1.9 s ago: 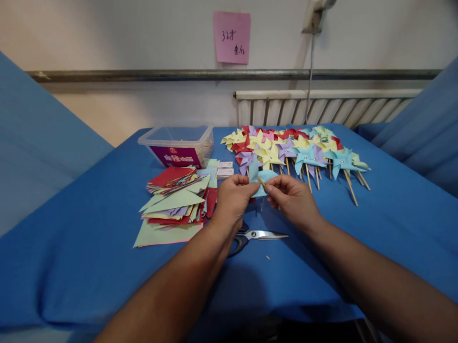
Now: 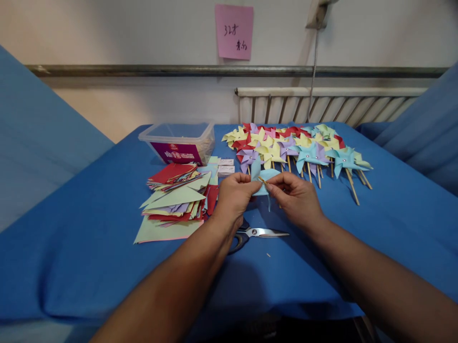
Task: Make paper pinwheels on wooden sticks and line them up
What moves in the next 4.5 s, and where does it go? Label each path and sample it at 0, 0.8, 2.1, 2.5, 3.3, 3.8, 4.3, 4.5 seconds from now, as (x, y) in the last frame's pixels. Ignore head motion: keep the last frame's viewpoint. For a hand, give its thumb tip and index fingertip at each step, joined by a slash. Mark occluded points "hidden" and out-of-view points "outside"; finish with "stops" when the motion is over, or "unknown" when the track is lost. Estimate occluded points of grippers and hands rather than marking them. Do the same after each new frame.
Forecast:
light blue paper pinwheel: (262, 179) (262, 179) (262, 174) (259, 173) (256, 168) (258, 172) stops
left hand: (264, 183)/(254, 183) (263, 183)/(254, 183) (262, 182)/(253, 180) (258, 181)/(249, 179) (257, 173)/(245, 176) (262, 176)/(257, 176) (262, 175)/(257, 180) (263, 175)/(257, 181)
right hand: (267, 186)/(266, 189) (269, 186)/(267, 189) (267, 185)/(266, 189) (265, 186)/(263, 189) (259, 178)/(259, 183) (261, 178)/(266, 185) stops

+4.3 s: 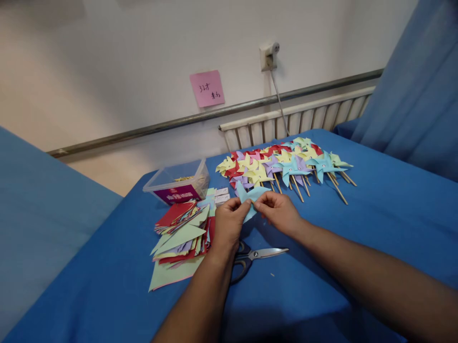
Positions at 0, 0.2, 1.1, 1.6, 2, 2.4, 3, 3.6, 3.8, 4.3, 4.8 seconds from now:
light blue paper pinwheel: (250, 198) (251, 198) (250, 200) (250, 200) (250, 197) (250, 195) (240, 193) (240, 193) (240, 193) (239, 193) (235, 191)
wooden stick: hidden hidden hidden hidden hidden (274, 229) (259, 225) (257, 226) (257, 225) (257, 226) (253, 221)
left hand: (252, 201)/(251, 205) (253, 201)/(251, 205) (253, 202)/(247, 209) (255, 201)/(247, 207) (255, 200)/(248, 202) (255, 200)/(248, 199) (243, 195)/(238, 198) (246, 198)/(239, 196) (246, 198)/(239, 195) (245, 198)/(240, 195) (240, 195)/(233, 193)
right hand: (253, 204)/(259, 209) (254, 205)/(260, 210) (253, 206)/(260, 211) (252, 205)/(261, 210) (252, 202)/(263, 209) (251, 201)/(262, 211) (248, 212)/(256, 218) (248, 213)/(256, 219) (248, 213)/(255, 219) (247, 214)/(255, 221) (245, 218)/(254, 224)

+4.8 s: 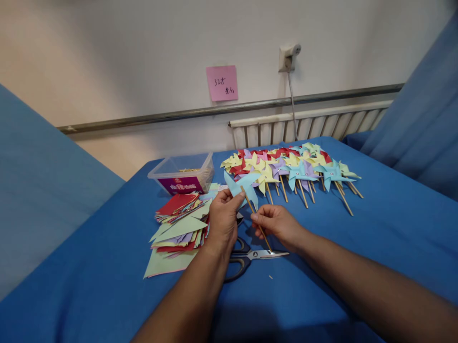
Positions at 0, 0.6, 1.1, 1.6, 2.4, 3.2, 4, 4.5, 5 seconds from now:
light blue paper pinwheel: (242, 188) (242, 188) (243, 185) (242, 186) (244, 189) (265, 201) (271, 196) (271, 199) (272, 200)
wooden stick: (257, 220) (257, 221) (257, 216) (257, 219) (255, 225) (261, 241) (271, 234) (278, 240) (279, 241)
left hand: (246, 192)/(239, 189) (247, 193)/(240, 189) (244, 192)/(243, 188) (249, 194)/(243, 188) (247, 194)/(243, 192) (267, 207)/(259, 204) (270, 207)/(260, 189) (272, 211)/(266, 191) (271, 209)/(272, 203)
right hand: (249, 216)/(257, 223) (249, 216)/(257, 223) (250, 213)/(257, 221) (250, 214)/(258, 223) (249, 218)/(256, 227) (266, 199)/(262, 198) (272, 191)/(266, 190) (270, 195)/(266, 193) (270, 197)/(265, 197)

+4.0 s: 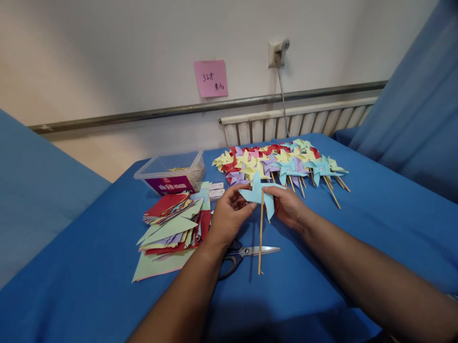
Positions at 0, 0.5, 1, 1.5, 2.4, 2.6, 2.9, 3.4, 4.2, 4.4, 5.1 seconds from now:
light blue paper pinwheel: (261, 194) (260, 197) (262, 198) (261, 194) (296, 189) (304, 193) (307, 197) (286, 206) (263, 194) (258, 195) (256, 194)
wooden stick: (261, 232) (267, 237) (269, 238) (256, 237) (346, 238) (351, 243) (352, 243) (331, 255) (262, 234) (253, 235) (247, 231)
left hand: (259, 205)/(250, 187) (261, 209)/(256, 189) (260, 207)/(261, 201) (255, 204)/(243, 181) (265, 213)/(263, 207) (267, 215)/(264, 212) (266, 216)/(265, 215) (277, 231)/(282, 218) (268, 208)/(262, 204) (261, 202)/(257, 199) (259, 199)/(252, 200)
right hand: (262, 189)/(256, 188) (260, 193)/(256, 191) (260, 195)/(255, 195) (261, 191)/(259, 188) (286, 189)/(288, 192) (286, 191)/(291, 196) (286, 192)/(292, 199) (274, 203)/(275, 209) (264, 189)/(263, 188) (259, 192)/(261, 192) (258, 193)/(259, 192)

